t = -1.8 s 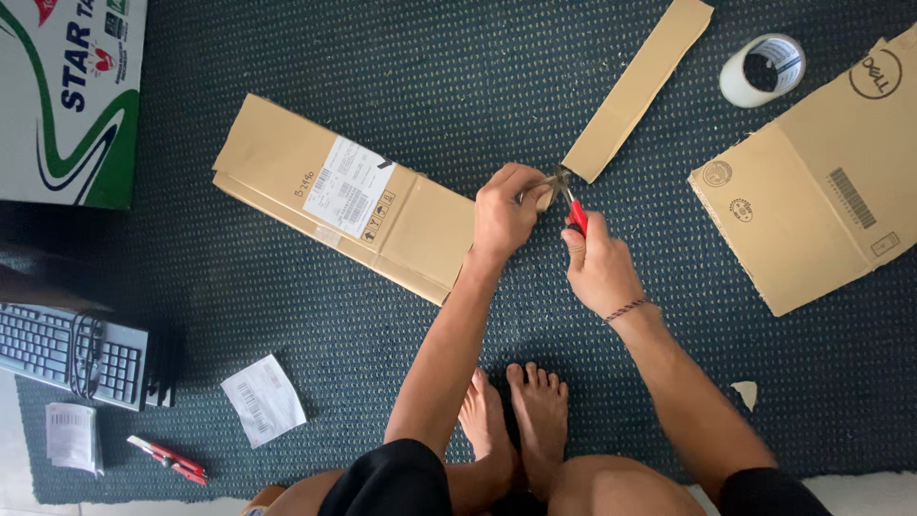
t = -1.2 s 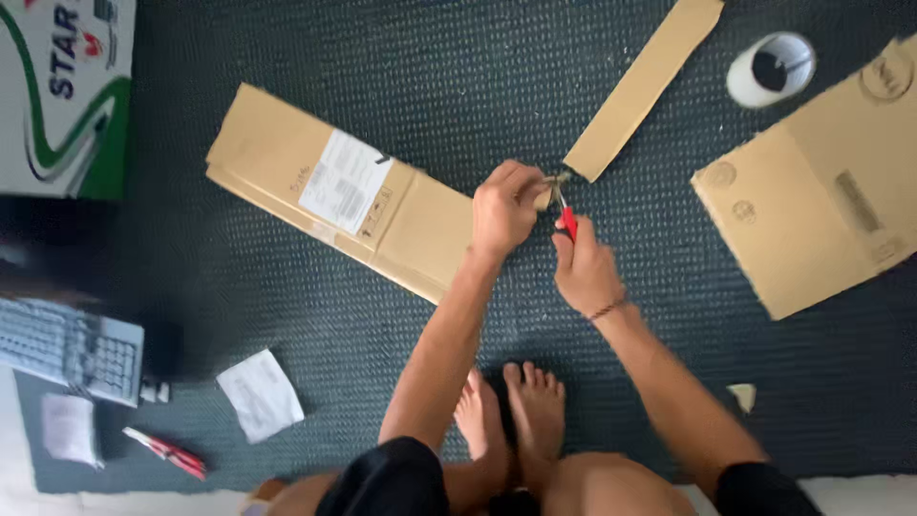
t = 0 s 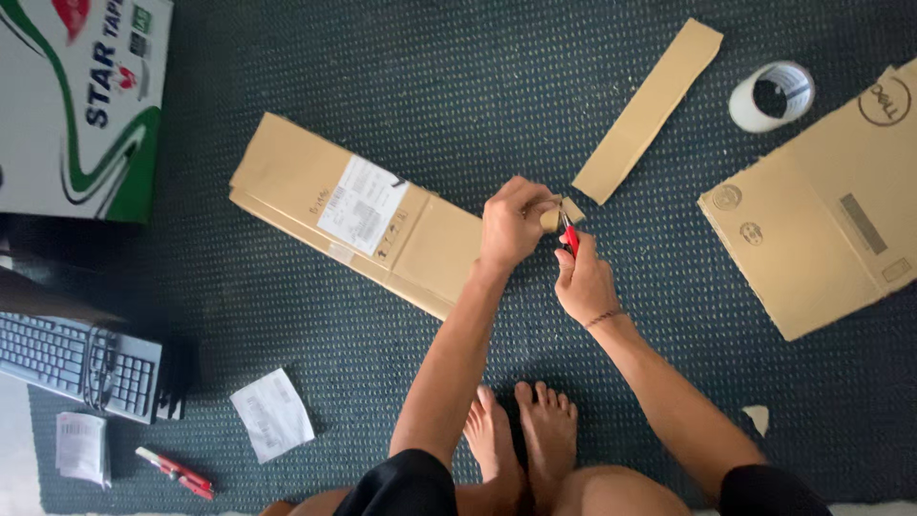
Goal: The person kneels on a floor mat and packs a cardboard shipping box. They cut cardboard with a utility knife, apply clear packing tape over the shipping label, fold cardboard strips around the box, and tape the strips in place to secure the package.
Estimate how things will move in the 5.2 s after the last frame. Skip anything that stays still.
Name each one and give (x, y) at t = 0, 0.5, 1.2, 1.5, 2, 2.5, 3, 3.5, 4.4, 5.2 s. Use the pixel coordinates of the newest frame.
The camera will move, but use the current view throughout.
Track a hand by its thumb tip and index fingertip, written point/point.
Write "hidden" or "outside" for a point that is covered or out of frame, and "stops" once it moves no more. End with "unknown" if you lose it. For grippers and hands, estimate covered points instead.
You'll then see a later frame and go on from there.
red utility knife with wide blade: (572, 238) (570, 245) (568, 241) (566, 264) (568, 238) (563, 254) (566, 247) (610, 247) (643, 262) (643, 262)
short cardboard strip: (550, 218) (551, 218) (551, 217) (542, 216) (547, 217) (551, 220) (532, 190) (489, 88) (462, 220) (457, 300)
left hand: (547, 201)/(549, 194) (551, 199)/(548, 195) (544, 199)/(545, 193) (538, 190)/(537, 183) (548, 197)/(546, 191) (548, 204)/(550, 189) (526, 169)/(516, 166) (492, 33)/(491, 24) (502, 307)/(495, 258) (476, 290)/(472, 280)
right hand: (561, 249)/(569, 236) (559, 252)/(566, 238) (554, 251)/(562, 238) (561, 270)/(560, 262) (560, 246)/(564, 238) (555, 263)/(566, 261) (562, 268)/(568, 263) (603, 256)/(620, 239) (534, 254)/(527, 289) (497, 278)/(499, 262)

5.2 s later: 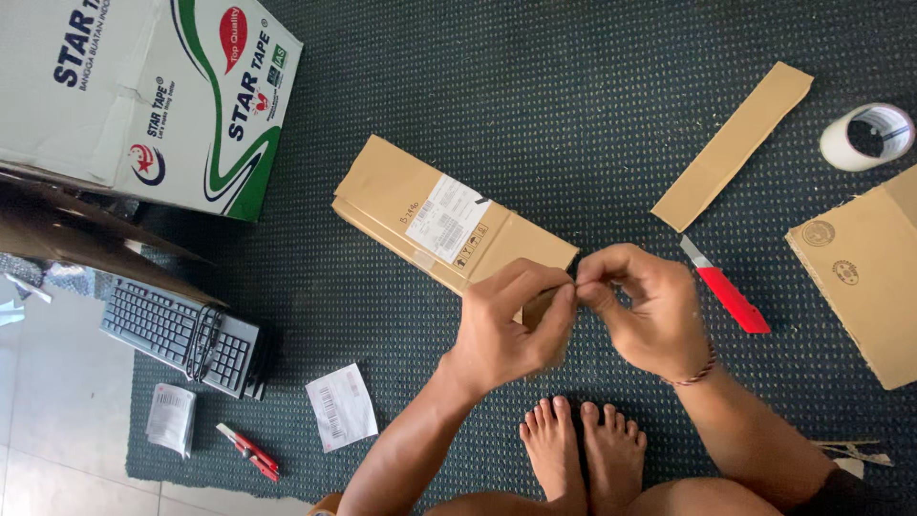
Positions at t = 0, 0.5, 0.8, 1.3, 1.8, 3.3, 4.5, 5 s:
short cardboard strip: (542, 304) (557, 352) (542, 323) (540, 329) (501, 294) (433, 259) (536, 171) (608, 177)
cardboard shipping box with label: (449, 226) (449, 226) (449, 226) (449, 226) (449, 226) (449, 226) (461, 231) (536, 286)
left hand: (564, 294)/(562, 283) (559, 281)/(558, 278) (562, 291)/(555, 283) (530, 256)/(530, 255) (457, 215)/(467, 217) (375, 240)/(391, 234) (472, 330)/(452, 268) (426, 279)/(436, 239)
right hand: (579, 288)/(581, 273) (578, 295)/(584, 271) (570, 296)/(577, 282) (560, 318)/(569, 297) (547, 330)/(555, 323) (586, 294)/(579, 300) (577, 204)/(584, 196) (676, 201)/(692, 186)

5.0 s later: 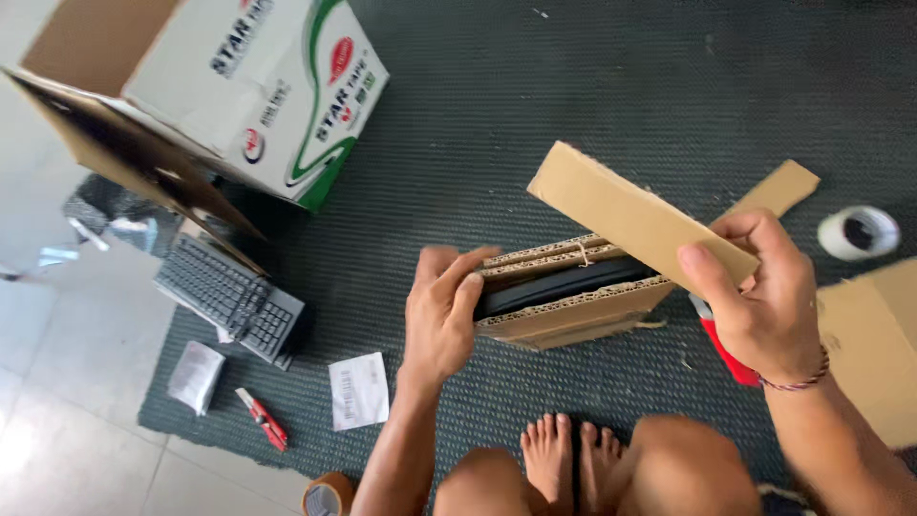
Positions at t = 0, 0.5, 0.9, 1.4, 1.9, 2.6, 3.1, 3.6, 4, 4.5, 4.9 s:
short cardboard strip: (640, 219) (695, 226) (623, 296) (599, 292) (615, 333) (541, 343) (561, 328) (621, 313) (627, 381) (621, 352) (621, 363)
cardboard shipping box with label: (570, 294) (617, 292) (602, 275) (597, 276) (605, 275) (601, 250) (626, 192) (624, 216) (586, 289) (557, 253) (556, 230)
roll of clear packing tape: (857, 232) (857, 232) (857, 232) (857, 232) (857, 232) (849, 244) (829, 267) (780, 326) (668, 461) (642, 422) (641, 421)
left hand: (482, 272)/(491, 244) (513, 299)/(543, 258) (537, 314)/(546, 242) (537, 323)/(535, 280) (543, 367)/(551, 333) (488, 350)/(477, 313) (502, 340)/(491, 304) (573, 354)/(561, 317) (585, 422)/(577, 398) (599, 400)/(595, 344) (599, 396)/(594, 346)
right hand: (693, 246)/(707, 238) (766, 268)/(766, 259) (692, 249)/(695, 244) (671, 295)/(663, 281) (696, 346)/(686, 322) (834, 228)/(867, 218) (824, 238)/(852, 229) unknown

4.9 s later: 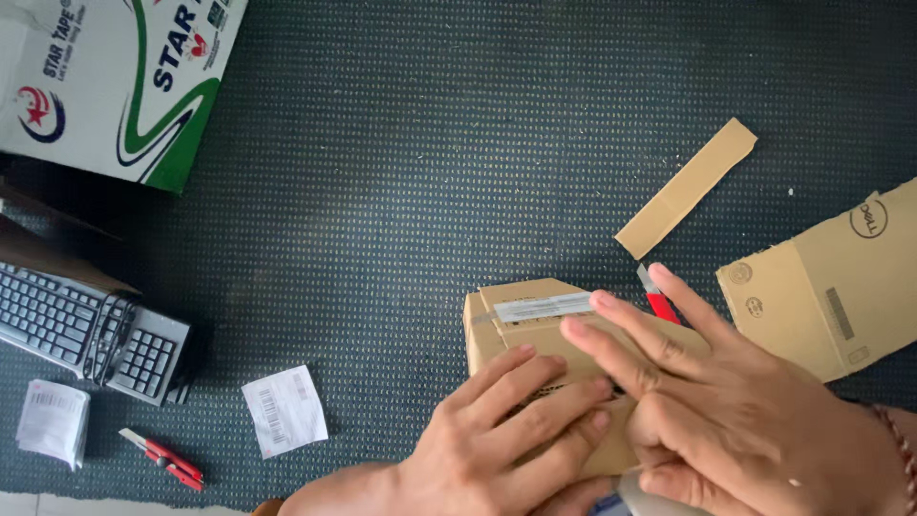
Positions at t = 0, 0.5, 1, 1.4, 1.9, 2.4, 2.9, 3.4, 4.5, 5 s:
short cardboard strip: (616, 434) (612, 417) (585, 428) (597, 440) (574, 392) (550, 341) (617, 345) (628, 362) (633, 362) (600, 341)
cardboard shipping box with label: (573, 351) (569, 351) (565, 352) (581, 357) (551, 338) (558, 339) (608, 340) (614, 350) (605, 355) (593, 337)
roll of clear packing tape: (642, 502) (696, 480) (684, 432) (691, 429) (678, 397) outside outside (611, 468) (611, 483) (611, 483)
left hand: (593, 473)/(588, 422) (589, 467)/(571, 440) (604, 469)/(632, 453) (608, 473)/(644, 464) (575, 425)/(567, 401) (582, 378)/(561, 345) (575, 382)/(559, 341) (578, 409)/(550, 364) (604, 400)/(612, 341) (567, 390)/(559, 311)
right hand: (636, 472)/(661, 437) (651, 402)/(660, 389) (635, 371)/(650, 361) (622, 359)/(621, 328) (691, 282)/(675, 263) (702, 302)/(638, 349) (641, 452)/(609, 408) (627, 446)/(584, 405) (625, 438)/(652, 412) (623, 364)/(627, 303)

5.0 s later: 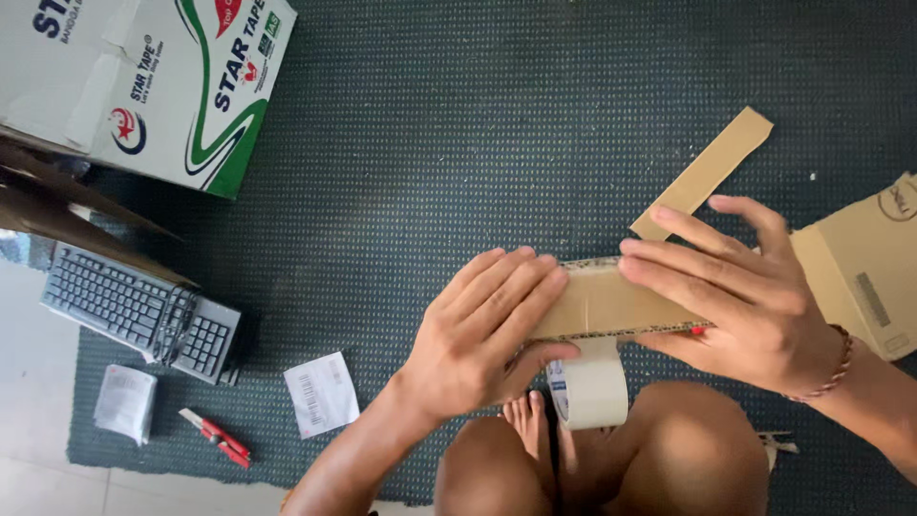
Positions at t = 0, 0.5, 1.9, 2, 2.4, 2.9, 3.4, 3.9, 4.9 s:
red utility knife with wide blade: (696, 331) (696, 331) (696, 331) (696, 331) (770, 290) (676, 356) (640, 351) (653, 360) (706, 303)
short cardboard strip: (599, 301) (589, 289) stops
roll of clear packing tape: (587, 387) (584, 368) (582, 379) (579, 377) (581, 373) (589, 372) (579, 363) (584, 369) (577, 356)
left hand: (571, 349)/(558, 271) (578, 421)/(535, 363) (549, 287)/(592, 320) (545, 287)/(598, 320) (553, 303)/(575, 308) (565, 308)/(574, 314) (554, 308)/(563, 310) (560, 307)/(566, 311) (583, 311)/(564, 299)
right hand: (629, 332)/(625, 269) (621, 317)/(620, 250) (721, 217)/(745, 182) (668, 243)/(698, 223) (764, 280)/(744, 259) (707, 345)/(716, 302) (671, 344)/(712, 312) (680, 359)/(717, 326) (587, 318)/(603, 215)

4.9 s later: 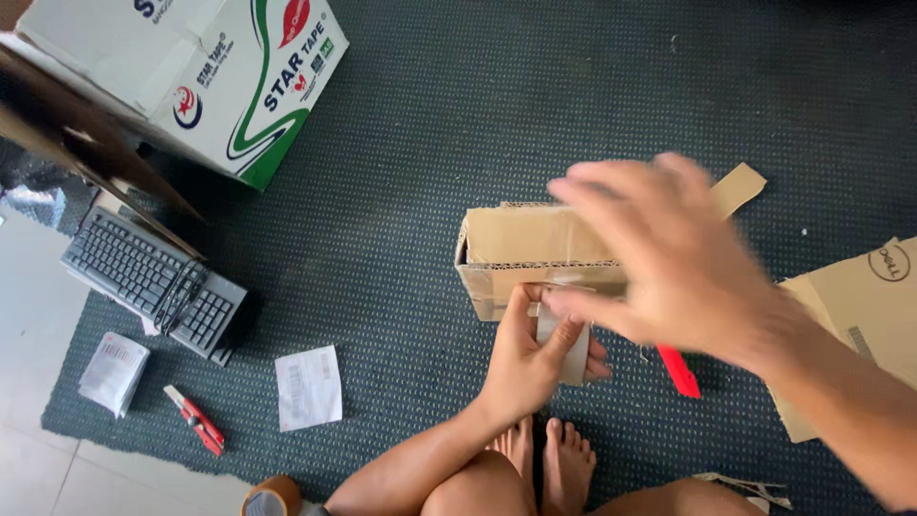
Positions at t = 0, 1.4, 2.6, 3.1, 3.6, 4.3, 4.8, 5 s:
short cardboard strip: (559, 235) (512, 298) (560, 272) (565, 285) (572, 275) (591, 272) stops
cardboard shipping box with label: (552, 264) (512, 302) (559, 277) (563, 293) (569, 285) (580, 285) stops
roll of clear packing tape: (565, 344) (436, 250) (481, 239) (485, 243) (478, 227) (611, 363) (611, 339) (608, 358)
left hand: (575, 315)/(558, 305) (496, 272)/(432, 242) (539, 255)/(488, 234) (546, 273)/(496, 241) (506, 286)/(481, 241) (652, 379)/(653, 357) (664, 355)/(637, 354) (680, 368)/(648, 378)
right hand: (576, 304)/(597, 199) (503, 222)/(472, 184) (576, 219)/(568, 164) (571, 275)/(580, 194) (603, 245)/(591, 207) (581, 170)/(575, 169) (585, 176)/(579, 181) (582, 184)/(578, 191)

